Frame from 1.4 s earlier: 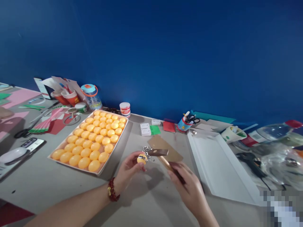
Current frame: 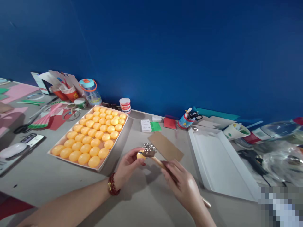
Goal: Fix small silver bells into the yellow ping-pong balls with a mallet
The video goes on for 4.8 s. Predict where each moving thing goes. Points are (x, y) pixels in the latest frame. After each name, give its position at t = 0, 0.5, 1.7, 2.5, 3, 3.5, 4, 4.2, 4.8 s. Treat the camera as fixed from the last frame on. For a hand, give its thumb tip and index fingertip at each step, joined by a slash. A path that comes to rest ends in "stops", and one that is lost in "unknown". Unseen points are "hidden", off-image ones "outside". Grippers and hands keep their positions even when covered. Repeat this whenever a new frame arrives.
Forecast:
wooden-handled hammer: (174, 175) (174, 174) (175, 173) (191, 168) (188, 169) stops
yellow ping-pong ball with silver studs: (141, 155) (142, 155) (141, 156) (141, 156) (144, 160) (146, 160) (147, 162) (148, 164) (149, 165)
small silver stud: hidden hidden hidden hidden hidden (156, 159) (159, 165) (158, 166) (155, 168)
left hand: (170, 161)/(171, 151) (169, 160)/(170, 151) (168, 159)/(170, 152) (169, 159)/(172, 155) (171, 165)/(174, 156) (172, 168)/(175, 157) (174, 171)/(177, 159) (175, 173)/(178, 162) (177, 177)/(178, 164)
right hand: (193, 171)/(188, 167) (193, 172)/(188, 167) (195, 169)/(190, 166) (208, 159)/(207, 155) (189, 163)/(183, 157) (187, 163)/(183, 165) (186, 166)/(187, 168) (186, 169)/(187, 171) (184, 172)/(184, 174)

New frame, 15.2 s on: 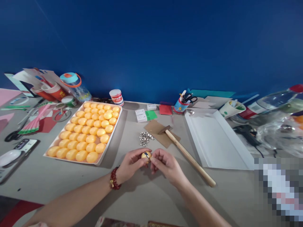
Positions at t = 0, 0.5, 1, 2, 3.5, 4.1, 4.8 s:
wooden-handled hammer: (185, 154) (185, 154) (185, 154) (185, 154) (190, 154) (172, 163) (171, 162)
yellow ping-pong ball with silver studs: (146, 157) (146, 157) (146, 156) (145, 156) (140, 153) (136, 149) (136, 148)
left hand: (174, 159)/(177, 153) (175, 160)/(178, 154) (174, 159)/(177, 152) (174, 158)/(177, 151) (166, 152)/(169, 146) (161, 146)/(165, 142) (161, 145)/(166, 140)
right hand: (177, 158)/(180, 162) (177, 158)/(180, 163) (177, 157)/(179, 162) (177, 156)/(179, 161) (208, 143)/(204, 137) (191, 157)/(186, 153) (189, 156)/(184, 152)

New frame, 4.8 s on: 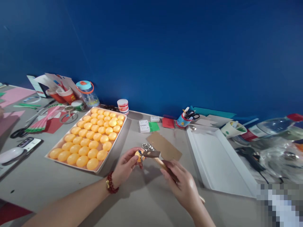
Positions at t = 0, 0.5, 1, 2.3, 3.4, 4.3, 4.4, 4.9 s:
wooden-handled hammer: (173, 175) (173, 174) (172, 177) (176, 173) (186, 165) (186, 170) stops
left hand: (164, 156)/(168, 152) (165, 158)/(170, 152) (164, 155)/(169, 151) (166, 161)/(169, 153) (166, 160)/(168, 151) (168, 164)/(174, 157) stops
right hand: (191, 171)/(186, 166) (193, 170)/(188, 165) (190, 172)/(185, 166) (194, 168)/(190, 165) (204, 158)/(201, 153) (186, 159)/(181, 152) (185, 159)/(181, 154) (183, 160)/(180, 158)

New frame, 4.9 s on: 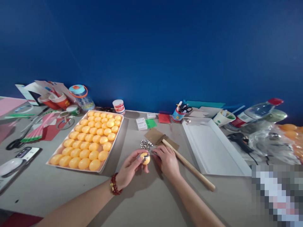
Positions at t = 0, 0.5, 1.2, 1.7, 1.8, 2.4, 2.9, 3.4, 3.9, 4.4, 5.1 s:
yellow ping-pong ball with silver studs: (145, 158) (146, 160) (146, 161) (148, 165) (148, 165) (147, 164) (147, 164) (146, 163) (146, 162) stops
small silver stud: hidden hidden (155, 154) (153, 158) (153, 158) (152, 159) (152, 160) (153, 161) (154, 159) (155, 161) (152, 166)
left hand: (168, 159)/(173, 154) (170, 162)/(174, 156) (169, 160)/(173, 155) (171, 164)/(176, 160) (171, 163)/(175, 160) (170, 162)/(174, 158) (170, 164)/(174, 158) (169, 162)/(173, 157) (170, 162)/(173, 156) (171, 164)/(173, 156) (173, 165)/(175, 156)
right hand: (182, 154)/(179, 153) (182, 156)/(180, 157) (184, 155)/(182, 156) (182, 159)/(180, 159) (182, 160)/(179, 160) (180, 161)/(179, 161) (182, 163)/(181, 161) (183, 161)/(183, 161) (182, 159)/(183, 160) (183, 160)/(184, 163) (180, 165)/(180, 167)

